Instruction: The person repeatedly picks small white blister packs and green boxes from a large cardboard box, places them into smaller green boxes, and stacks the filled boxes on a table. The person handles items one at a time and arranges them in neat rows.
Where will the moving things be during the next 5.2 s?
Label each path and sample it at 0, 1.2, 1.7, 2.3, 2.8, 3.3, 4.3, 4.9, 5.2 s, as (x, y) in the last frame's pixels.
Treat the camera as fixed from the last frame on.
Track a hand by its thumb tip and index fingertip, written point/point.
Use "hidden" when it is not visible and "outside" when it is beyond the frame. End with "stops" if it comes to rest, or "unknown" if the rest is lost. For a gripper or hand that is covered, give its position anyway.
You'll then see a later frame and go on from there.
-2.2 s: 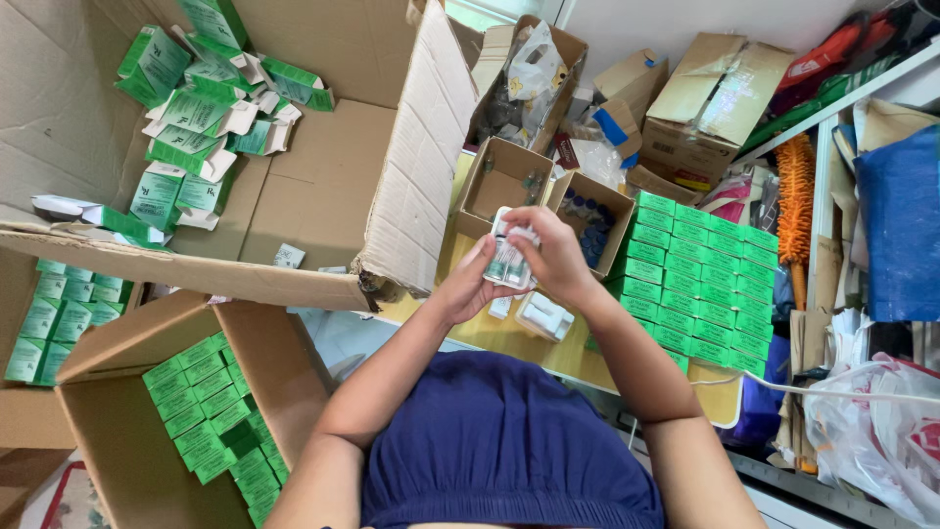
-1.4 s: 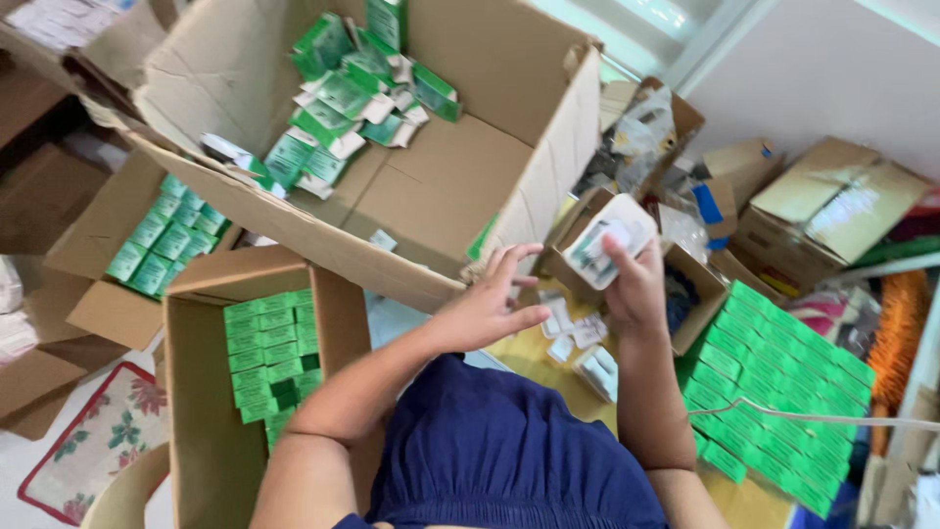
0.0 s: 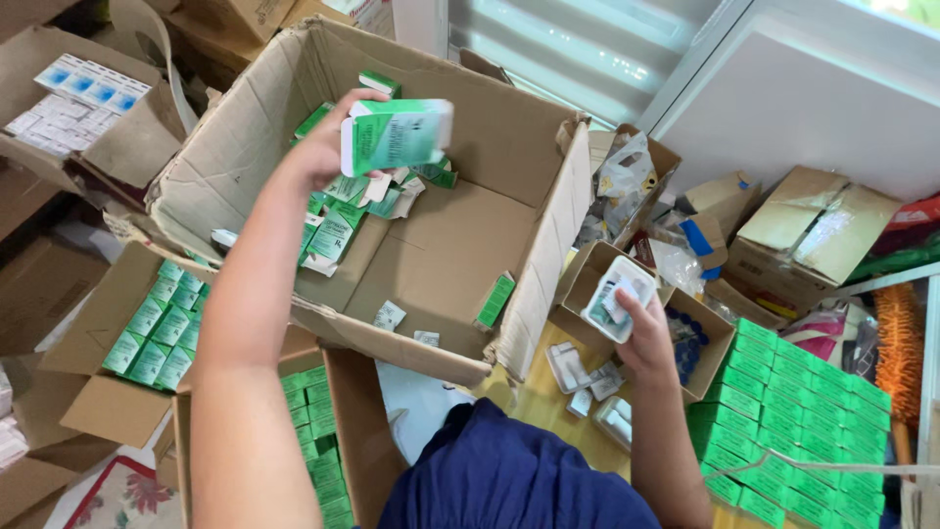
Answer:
white plastic tray with vial and ampoule: (618, 298) (762, 454) (771, 475) (796, 521) (776, 504) (721, 448) (705, 383) (705, 397) (705, 406)
green medicine carton: (395, 137) (710, 400) (715, 465) (729, 474) (729, 470) (648, 420) (662, 426) (670, 413) (682, 428)
left hand: (386, 142)/(387, 96) (689, 435)/(687, 338) (701, 494)/(745, 439) (710, 515)/(758, 487) (722, 481)/(742, 415) (651, 374)/(681, 397) (671, 452)/(668, 393) (662, 446)/(697, 437) (679, 458)/(701, 430)
right hand: (621, 291)/(620, 271) (763, 451)/(767, 418) (785, 481)/(773, 434) outside/(780, 491) (780, 514)/(750, 443) (713, 447)/(694, 405) (725, 385)/(745, 382) (706, 399)/(730, 391) (689, 413)/(719, 391)

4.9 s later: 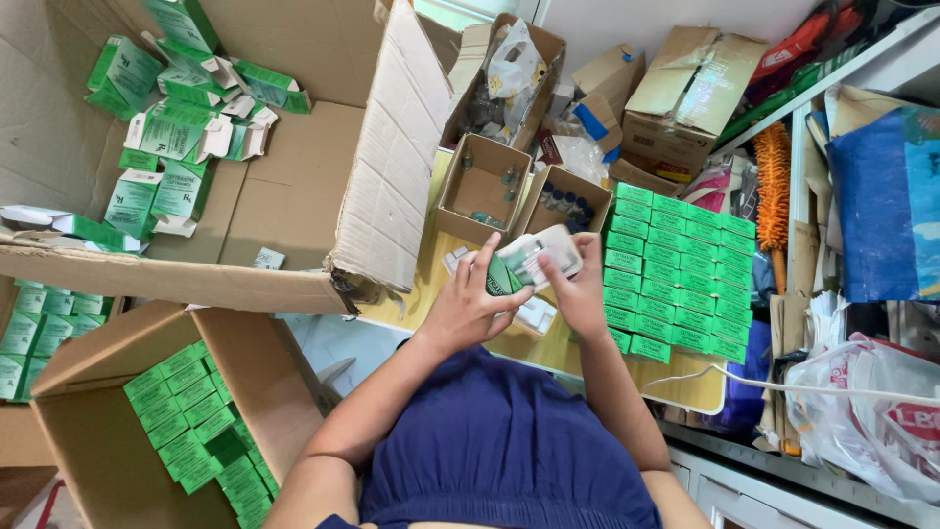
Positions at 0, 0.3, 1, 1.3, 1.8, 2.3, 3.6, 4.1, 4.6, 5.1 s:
green medicine carton: (505, 276) (511, 285) (529, 280) (550, 286) (626, 308) (717, 382) (681, 358) stops
white plastic tray: (455, 262) (455, 262) (455, 262) (455, 262) (455, 262) (455, 262) (479, 259) (460, 273) (444, 269) (461, 214)
left hand: (509, 310)/(531, 292) (522, 316)/(525, 282) (534, 310)/(516, 243) (548, 308)/(541, 247) (620, 328)/(621, 261) (618, 364)/(648, 323) (461, 264)/(466, 255) (440, 269)/(453, 261) (418, 254)/(438, 246) (432, 209)/(449, 194)
right hand: (543, 256)/(566, 245) (525, 273)/(548, 245) (555, 261)/(550, 248) (569, 277)/(570, 268) (615, 316)/(623, 292) (716, 396)/(731, 370) (492, 280)/(497, 243) (506, 178)/(506, 173) (500, 170)/(500, 172) (520, 161)/(517, 153)

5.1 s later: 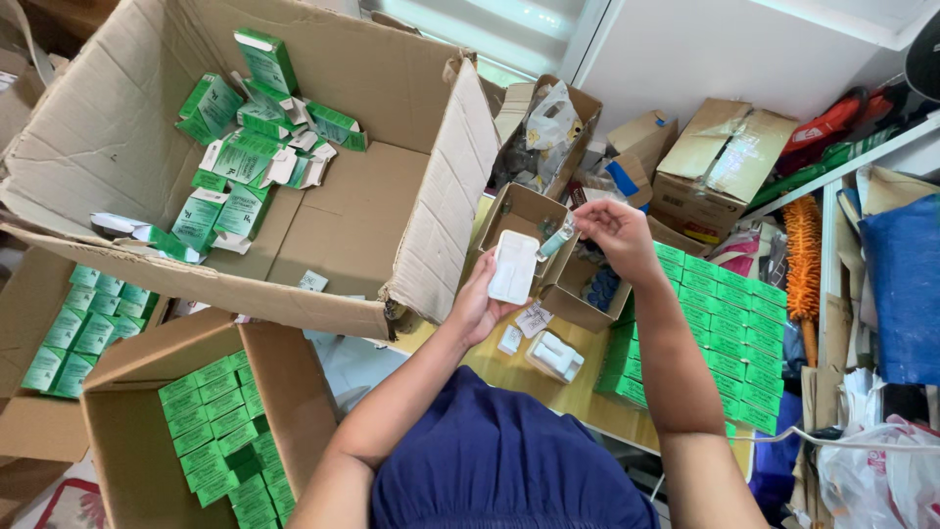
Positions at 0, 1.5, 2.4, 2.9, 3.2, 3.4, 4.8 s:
white plastic tray: (513, 266) (507, 266) (474, 286) (484, 286) (494, 289) stops
glass ampoule with teal label: (555, 241) (518, 278) (483, 296) (493, 295) (503, 298) stops
glass vial with blue cap: hidden hidden hidden (588, 280) (582, 274) (588, 274) (491, 286)
left hand: (489, 259)/(504, 246) (513, 281)/(501, 249) (476, 294)/(467, 273) (485, 293)/(479, 275) (495, 293)/(490, 276) (504, 293)/(499, 278) (495, 296)/(498, 274)
right hand: (580, 223)/(577, 215) (529, 259)/(537, 228) (601, 278)/(599, 274) (597, 293)/(597, 283) (594, 284)/(593, 277) (596, 285)/(594, 276) (508, 336)/(510, 339)

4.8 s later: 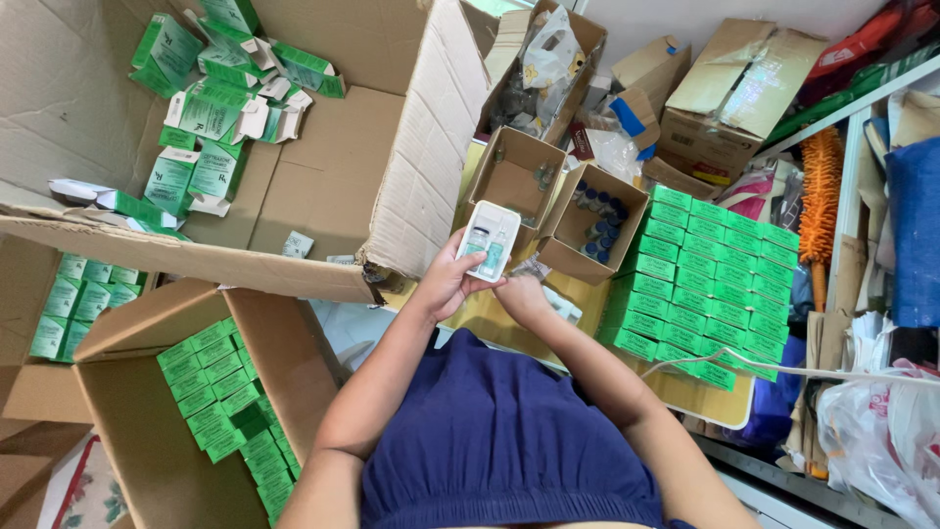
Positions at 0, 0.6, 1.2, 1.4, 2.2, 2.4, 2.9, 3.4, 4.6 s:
green medicine carton: hidden hidden hidden (385, 219) (359, 113) (331, 60) (506, 230) (610, 305) (572, 271)
white plastic tray: (488, 241) (487, 246) (476, 173) (511, 170) (540, 204) (518, 181) (565, 252) (662, 299) (610, 260)
glass ampoule with teal label: (495, 253) (478, 221) (458, 184) (494, 180) (525, 205) (510, 182) hidden hidden hidden
glass vial with blue cap: (477, 241) (480, 245) (476, 180) (510, 175) (539, 205) (521, 184) (551, 251) hidden (612, 258)
folded white leaflet: hidden hidden (479, 185) (514, 184) (540, 223) (544, 233) (555, 272) (641, 305) (577, 270)
left hand: (481, 252)/(485, 228) (484, 256)/(485, 240) (408, 204)/(377, 119) (343, 157)/(333, 140) (366, 125)/(371, 72) (343, 117)/(343, 45) (509, 267)/(517, 218) (590, 334)/(594, 294) (565, 303)/(590, 297)
right hand: (501, 290)/(503, 293) (502, 282)/(497, 270) (480, 172)/(479, 147) (515, 167)/(514, 147) (546, 201)/(544, 186) (529, 174)/(516, 161) (564, 256)/(576, 209) (677, 306)/(665, 260) (588, 264)/(635, 253)

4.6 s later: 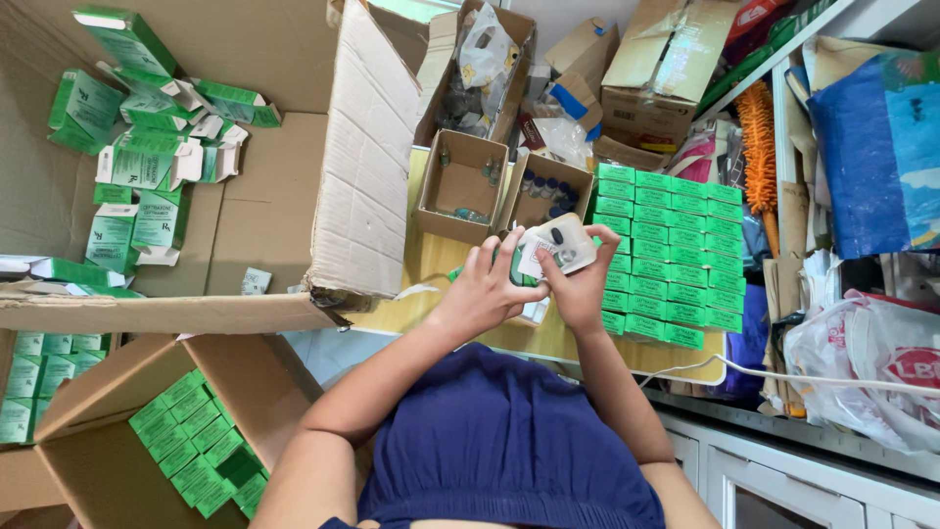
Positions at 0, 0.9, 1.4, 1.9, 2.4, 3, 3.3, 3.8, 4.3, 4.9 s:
green medicine carton: (520, 264) (523, 259) (540, 270) (553, 246) (726, 276) (708, 358) (728, 352) stops
stack of white plastic trays: (533, 310) (533, 310) (533, 310) (533, 310) (533, 310) (533, 310) (533, 310) (533, 310) (533, 310) (509, 294)
folded printed leaflet: (486, 273) (486, 273) (486, 273) (486, 273) (486, 273) (486, 273) (486, 273) (486, 273) (463, 258) (468, 270)
left hand: (523, 295)/(545, 286) (528, 291)/(550, 275) (547, 300)/(527, 236) (567, 268)/(549, 223) (631, 311)/(645, 241) (570, 362)/(602, 352) (574, 350)/(606, 327) (487, 268)/(487, 244) (455, 318)/(453, 296) (500, 294)/(491, 293)
right hand: (540, 253)/(582, 234) (554, 250)/(553, 236) (570, 253)/(568, 229) (558, 267)/(553, 245) (725, 305)/(754, 272) (717, 374)/(724, 344) (737, 357)/(757, 331) (541, 267)/(536, 266) (471, 269)/(472, 251) (520, 292)/(520, 266)

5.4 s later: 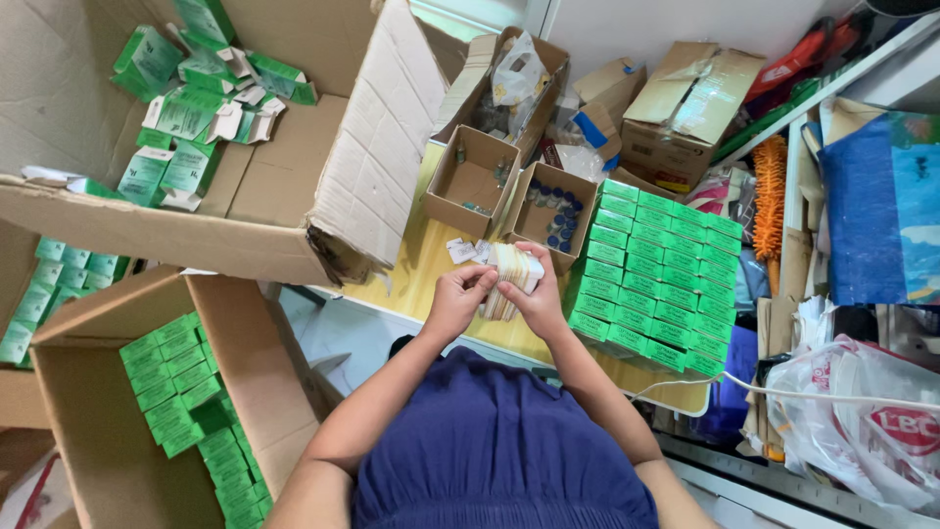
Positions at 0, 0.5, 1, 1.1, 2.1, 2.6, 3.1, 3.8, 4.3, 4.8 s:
stack of white plastic trays: (510, 276) (503, 279) (501, 276) (499, 278) (486, 287) (479, 309) (500, 289) stops
white plastic tray: hidden hidden hidden hidden hidden (399, 262) (409, 286) (422, 274) (407, 263) (435, 246)
left hand: (494, 274)/(499, 273) (486, 271)/(485, 265) (477, 269)/(480, 264) (475, 272)/(479, 265) (469, 268)/(472, 268) (389, 252)/(378, 232) (418, 292)/(388, 249) (407, 283)/(407, 281) (407, 292)/(370, 235) (430, 245)/(420, 219)
right hand: (500, 285)/(519, 248) (493, 280)/(512, 246) (483, 283)/(520, 258) (481, 285)/(515, 255) (478, 299)/(495, 259) (494, 331)/(474, 303) (466, 267)/(456, 254) (489, 189)/(487, 184) (480, 210)/(480, 212) (487, 200)/(482, 196)

